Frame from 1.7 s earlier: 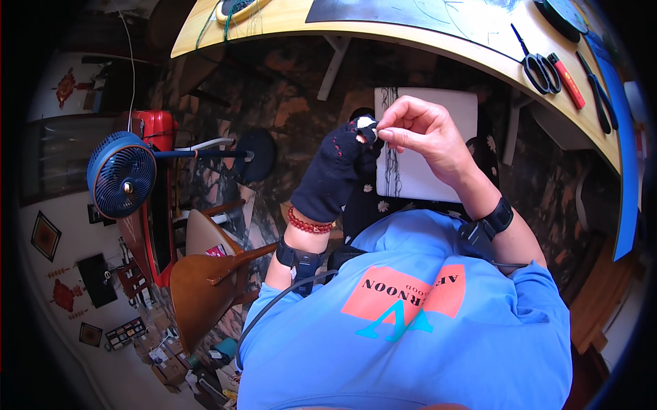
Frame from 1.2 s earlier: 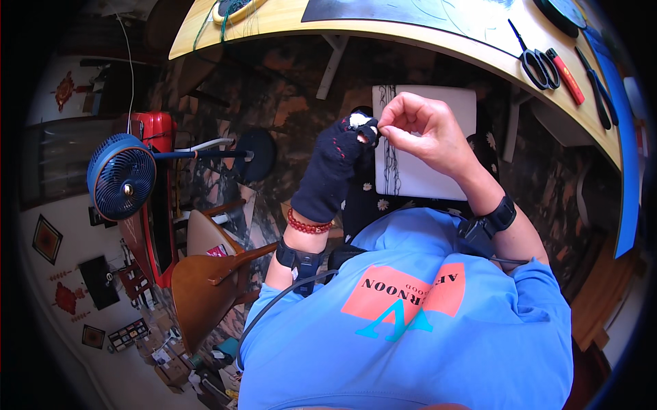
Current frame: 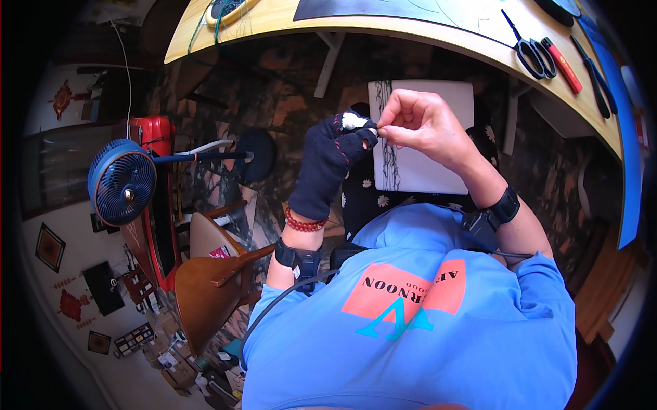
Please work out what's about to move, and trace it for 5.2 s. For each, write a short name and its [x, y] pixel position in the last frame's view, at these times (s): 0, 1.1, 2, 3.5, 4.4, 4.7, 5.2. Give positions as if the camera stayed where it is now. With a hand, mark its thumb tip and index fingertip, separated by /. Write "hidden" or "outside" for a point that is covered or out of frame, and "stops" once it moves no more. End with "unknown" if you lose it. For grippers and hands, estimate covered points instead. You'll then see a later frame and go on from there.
left hand: [371, 133]/[373, 133] [366, 129]/[364, 125] [370, 126]/[377, 123] [381, 130]/[361, 107] [366, 124]/[356, 107] [367, 125]/[354, 107] [379, 134]/[365, 110]

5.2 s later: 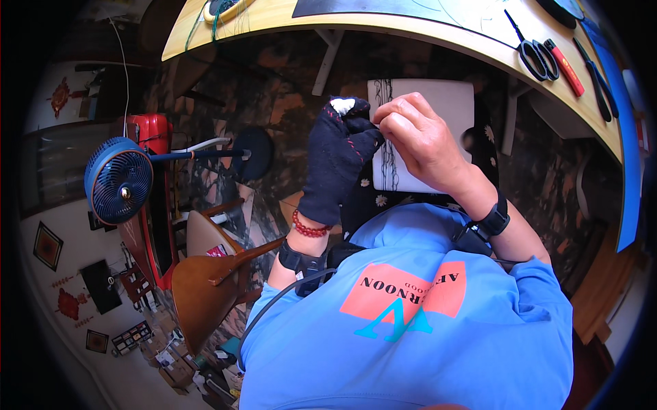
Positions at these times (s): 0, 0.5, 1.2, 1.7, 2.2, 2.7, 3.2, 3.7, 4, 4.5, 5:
small wire piece wrapped with green thread: [375, 124] [381, 125] [381, 132] [376, 131] [377, 136] [377, 137] [378, 136] [377, 131] [378, 133] [378, 134] [383, 137]
left hand: [378, 133]/[365, 109] [363, 118]/[374, 118] [371, 135]/[378, 134] [379, 138]/[369, 131] [375, 139]/[373, 137] [372, 145]/[381, 138] [365, 135]/[378, 137] [367, 134]/[383, 134] [366, 131]/[384, 140] [372, 139]/[382, 136] [365, 131]/[374, 136]

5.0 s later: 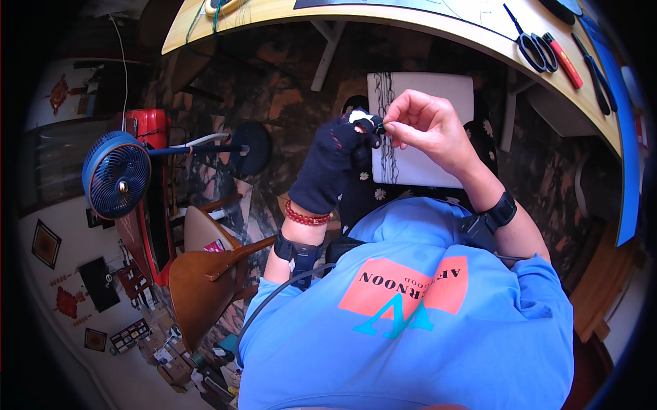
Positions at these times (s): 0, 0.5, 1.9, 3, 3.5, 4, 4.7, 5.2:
left hand: [365, 122]/[373, 127] [373, 131]/[376, 130] [359, 130]/[362, 126] [367, 131]/[368, 125] stops

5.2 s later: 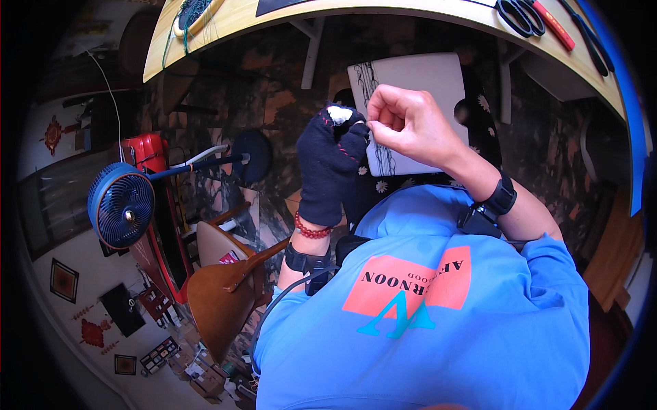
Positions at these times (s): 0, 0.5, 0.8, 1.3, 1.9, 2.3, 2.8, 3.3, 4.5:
right hand: [377, 127]/[380, 123] [377, 125]/[380, 124] [376, 121]/[379, 122] [375, 122]/[379, 124] [375, 111]/[375, 118] stops

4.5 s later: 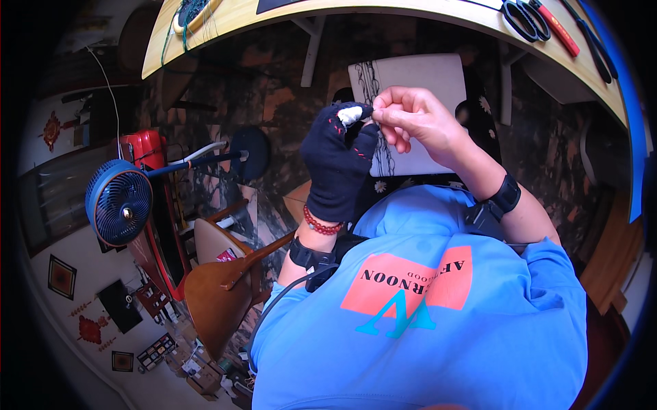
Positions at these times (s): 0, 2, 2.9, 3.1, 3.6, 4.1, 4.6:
small wire piece wrapped with green thread: [371, 118] [364, 114] [367, 115] [366, 115] [367, 121] [378, 125] [380, 157]
left hand: [371, 125]/[362, 112] [362, 117]/[362, 114] [359, 119]/[362, 116] [359, 122]/[361, 116] [362, 124]/[368, 122] [375, 140]/[379, 137] [378, 156]/[377, 144]
right hand: [377, 113]/[378, 121] [367, 113]/[372, 113] [377, 116]/[378, 122] [388, 89]/[376, 101] [392, 65]/[381, 77] [395, 65]/[385, 76] [417, 96]/[415, 85]

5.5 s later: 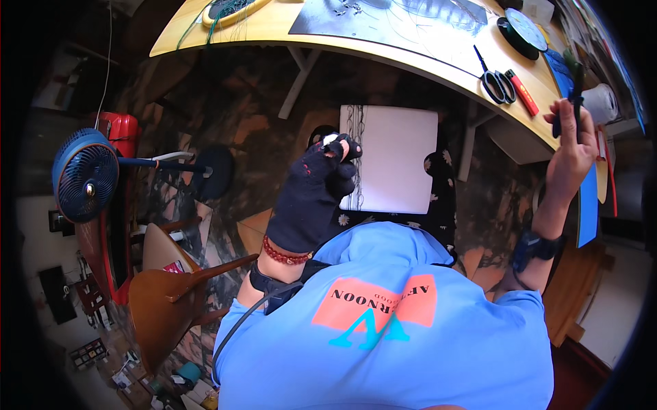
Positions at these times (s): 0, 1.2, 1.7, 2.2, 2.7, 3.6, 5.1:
small wire piece wrapped with green thread: [355, 152] [367, 153] [364, 149] [363, 151] [368, 156] [368, 150] [391, 157]
pliers with black and blue handles: [573, 100] [403, 155] [401, 153] [399, 154] [404, 153] [402, 159] [552, 89]
left hand: [334, 142]/[350, 148] [354, 155]/[364, 159] [357, 156]/[365, 156] [357, 157]/[364, 156] [364, 157]/[371, 153] [365, 154]/[369, 147] [382, 161]/[388, 167]
right hand: [565, 107]/[556, 106] [398, 170]/[414, 167] [391, 168]/[406, 167] [393, 169]/[403, 166] [397, 167]/[409, 172] [397, 173]/[411, 174] [516, 84]/[522, 78]

